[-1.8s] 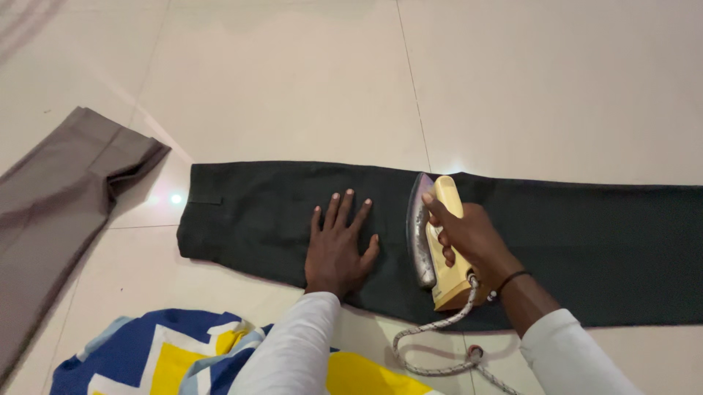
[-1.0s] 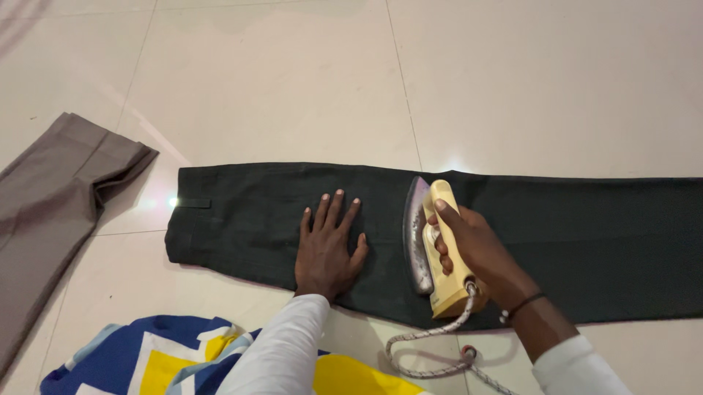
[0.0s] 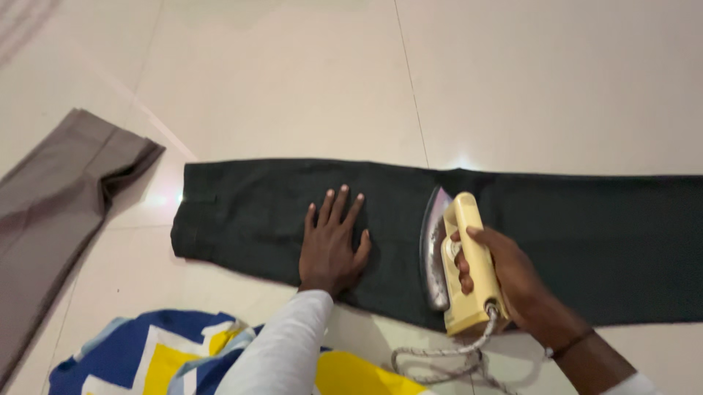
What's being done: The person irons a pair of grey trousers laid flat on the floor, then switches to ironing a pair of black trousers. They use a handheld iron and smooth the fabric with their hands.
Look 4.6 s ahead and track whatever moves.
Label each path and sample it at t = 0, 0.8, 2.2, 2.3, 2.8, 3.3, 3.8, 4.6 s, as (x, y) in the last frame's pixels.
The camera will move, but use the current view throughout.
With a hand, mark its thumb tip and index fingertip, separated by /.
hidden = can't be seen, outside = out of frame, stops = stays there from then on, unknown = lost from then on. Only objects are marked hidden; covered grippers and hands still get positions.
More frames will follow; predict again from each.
yellow corded clothes iron: (459, 261) (466, 268) (467, 255) (466, 253) (466, 261) (446, 270) (463, 255) (463, 257)
left hand: (366, 236)/(359, 195) (386, 263)/(393, 214) (392, 289)/(397, 193) stops
right hand: (471, 229)/(455, 242) (471, 230)/(455, 244) (465, 219)/(463, 235) (463, 218)/(461, 232) (466, 229)/(463, 241) (440, 240)/(441, 256) (456, 226)/(459, 241) (457, 227)/(457, 239)

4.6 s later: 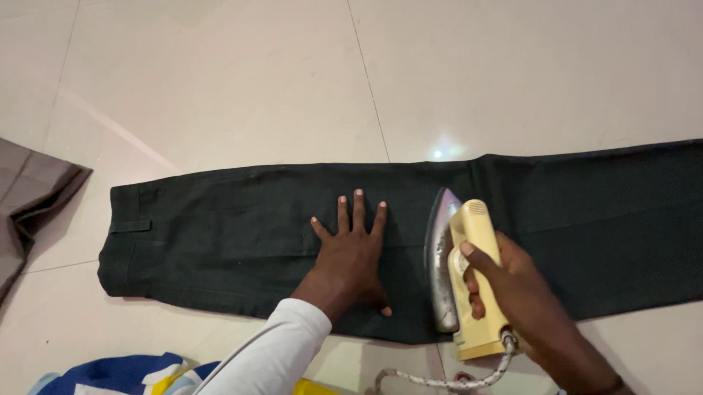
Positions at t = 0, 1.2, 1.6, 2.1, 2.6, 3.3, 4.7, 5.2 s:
yellow corded clothes iron: (468, 274) (473, 277) (466, 277) (484, 267) (461, 279) (460, 275) (490, 272) (489, 269)
left hand: (386, 315)/(380, 203) (390, 316)/(383, 203) (389, 316)/(381, 203) (391, 314)/(383, 202) (390, 313)/(381, 202) (390, 312)/(382, 203) (403, 315)/(392, 212) (401, 309)/(390, 211)
right hand: (458, 241)/(458, 252) (466, 244)/(467, 249) (457, 245)/(457, 253) (488, 224)/(475, 244) (452, 243)/(451, 259) (456, 240)/(453, 254) (490, 243)/(484, 244) (489, 239)/(484, 241)

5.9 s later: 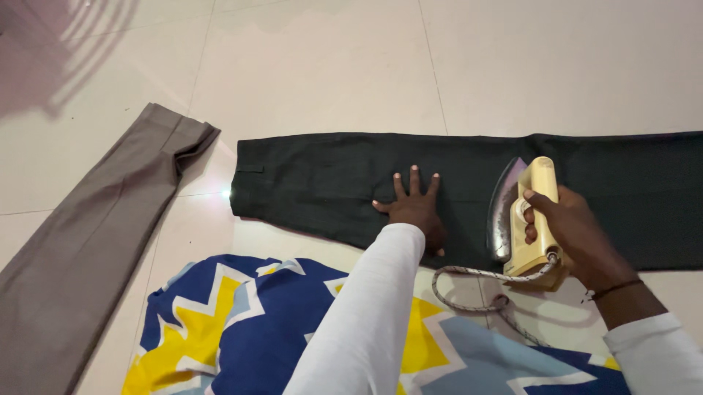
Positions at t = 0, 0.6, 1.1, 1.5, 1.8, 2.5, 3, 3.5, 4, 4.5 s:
yellow corded clothes iron: (525, 222) (528, 220) (534, 217) (534, 216) (540, 217) (544, 218) (545, 212) (542, 212) (534, 215) (543, 205)
left hand: (440, 255)/(437, 175) (439, 254)/(436, 174) (440, 252)/(436, 174) (439, 253)/(437, 173) (440, 252)/(438, 173) (438, 254)/(439, 173) (438, 257)/(438, 175) (439, 253)/(437, 174) (454, 232)/(437, 173) (434, 211)/(420, 174)
right hand: (527, 194)/(521, 198) (531, 193)/(525, 196) (538, 190)/(533, 196) (540, 189)/(535, 191) (544, 188)/(538, 191) (545, 188)/(540, 191) (545, 180)/(547, 188) (542, 181)/(541, 188) (527, 188)/(525, 193) (536, 182)/(540, 183)

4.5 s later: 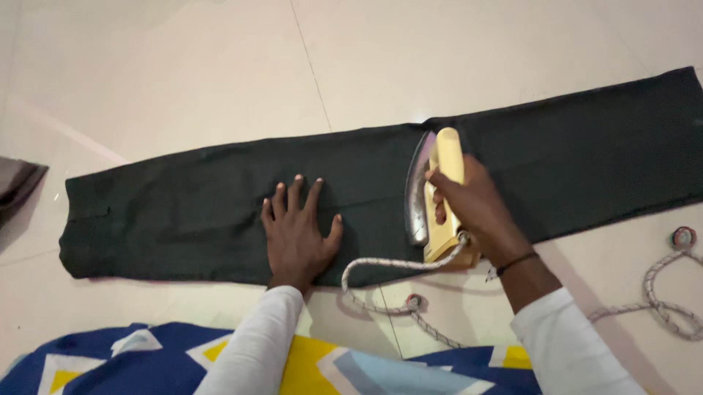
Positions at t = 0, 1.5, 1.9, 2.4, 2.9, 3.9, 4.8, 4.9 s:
yellow corded clothes iron: (439, 197) (430, 201) (447, 193) (429, 207) (446, 198) (462, 196) (471, 184) (462, 191)
left hand: (337, 218)/(315, 179) (329, 216)/(310, 178) (345, 217)/(346, 173) (374, 203)/(351, 166) (365, 200)/(349, 165) (358, 197)/(347, 163) stops
right hand: (428, 175)/(434, 174) (415, 183)/(422, 178) (442, 175)/(452, 170) (422, 191)/(436, 174) (446, 188)/(452, 170) (452, 197)/(452, 171) (446, 182)/(460, 163) (434, 176)/(449, 173)

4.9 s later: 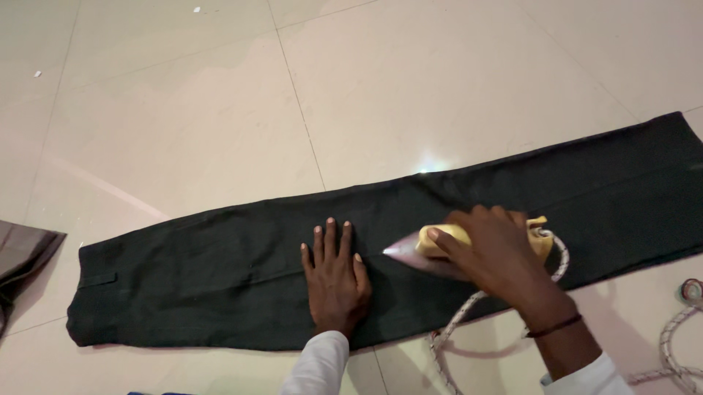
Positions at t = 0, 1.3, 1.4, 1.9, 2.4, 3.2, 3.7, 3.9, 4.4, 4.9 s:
yellow corded clothes iron: (464, 250) (470, 256) (464, 271) (469, 266) (477, 237) (468, 233) (467, 228) (454, 234) (452, 232) (413, 242)
right hand: (433, 237)/(449, 231) (448, 257)/(452, 248) (433, 270)/(440, 257) (432, 276)/(454, 263) (446, 226)/(468, 218) (451, 216)/(460, 185) (463, 212)/(463, 170) (451, 226)/(448, 180) (456, 226)/(449, 177) (419, 241)/(402, 194)

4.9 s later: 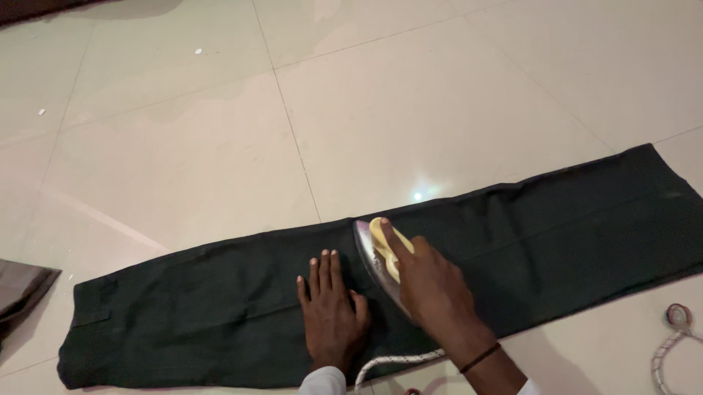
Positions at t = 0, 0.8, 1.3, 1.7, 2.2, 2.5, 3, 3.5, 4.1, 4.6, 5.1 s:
yellow corded clothes iron: (398, 270) (403, 267) (448, 255) (418, 265) (448, 258) (417, 271) (396, 288) (421, 271) (470, 258) (429, 266) (462, 250)
left hand: (353, 292)/(330, 253) (353, 291)/(331, 256) (357, 283)/(344, 249) (360, 286)/(340, 250) (362, 286)/(339, 252) (350, 286)/(331, 251) (332, 293)/(310, 260) (361, 282)/(340, 247) (376, 283)/(351, 248) stops
right hand: (404, 269)/(386, 223) (405, 265)/(391, 220) (450, 251)/(447, 202) (423, 263)/(415, 216) (450, 251)/(449, 203) (417, 268)/(414, 219) (388, 293)/(379, 239) (421, 270)/(407, 221) (476, 253)/(474, 212) (419, 269)/(426, 223) (464, 244)/(471, 204)

